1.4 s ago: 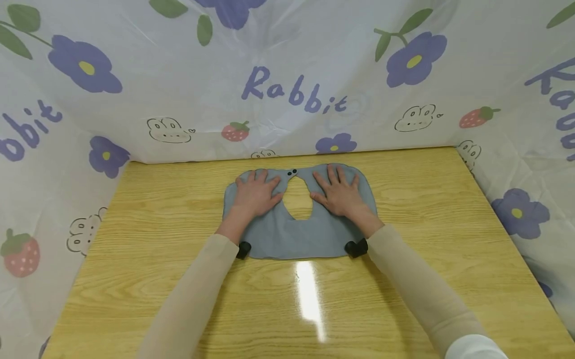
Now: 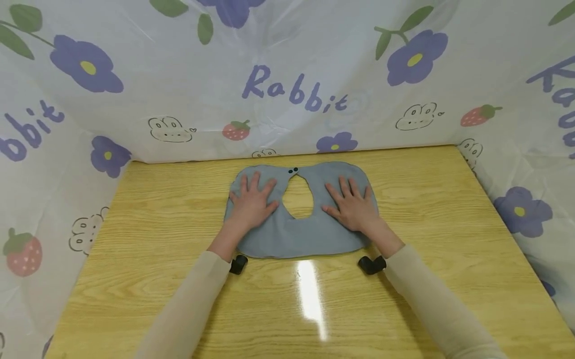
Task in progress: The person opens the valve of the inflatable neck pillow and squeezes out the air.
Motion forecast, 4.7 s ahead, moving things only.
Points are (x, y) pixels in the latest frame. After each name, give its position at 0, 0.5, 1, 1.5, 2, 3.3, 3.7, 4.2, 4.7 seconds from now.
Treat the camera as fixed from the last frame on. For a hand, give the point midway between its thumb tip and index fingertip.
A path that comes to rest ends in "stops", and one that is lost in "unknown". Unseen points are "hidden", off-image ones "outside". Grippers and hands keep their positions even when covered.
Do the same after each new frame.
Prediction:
left hand: (269, 190) (267, 191) (267, 225) (266, 231) (265, 232) (288, 250) (286, 248) (278, 244) (241, 209)

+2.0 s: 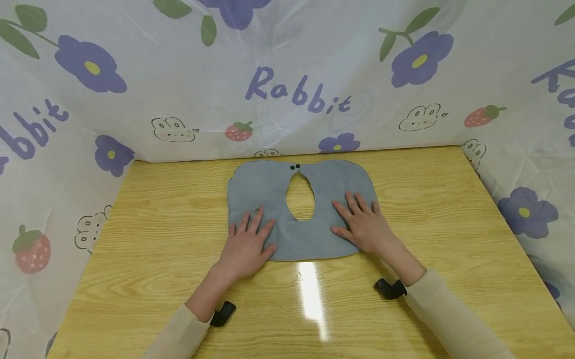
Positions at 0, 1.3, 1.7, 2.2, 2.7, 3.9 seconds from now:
left hand: (267, 233) (291, 251) (289, 250) (281, 245) (244, 211) (222, 220)
right hand: (326, 215) (301, 249) (300, 251) (306, 238) (345, 196) (369, 211)

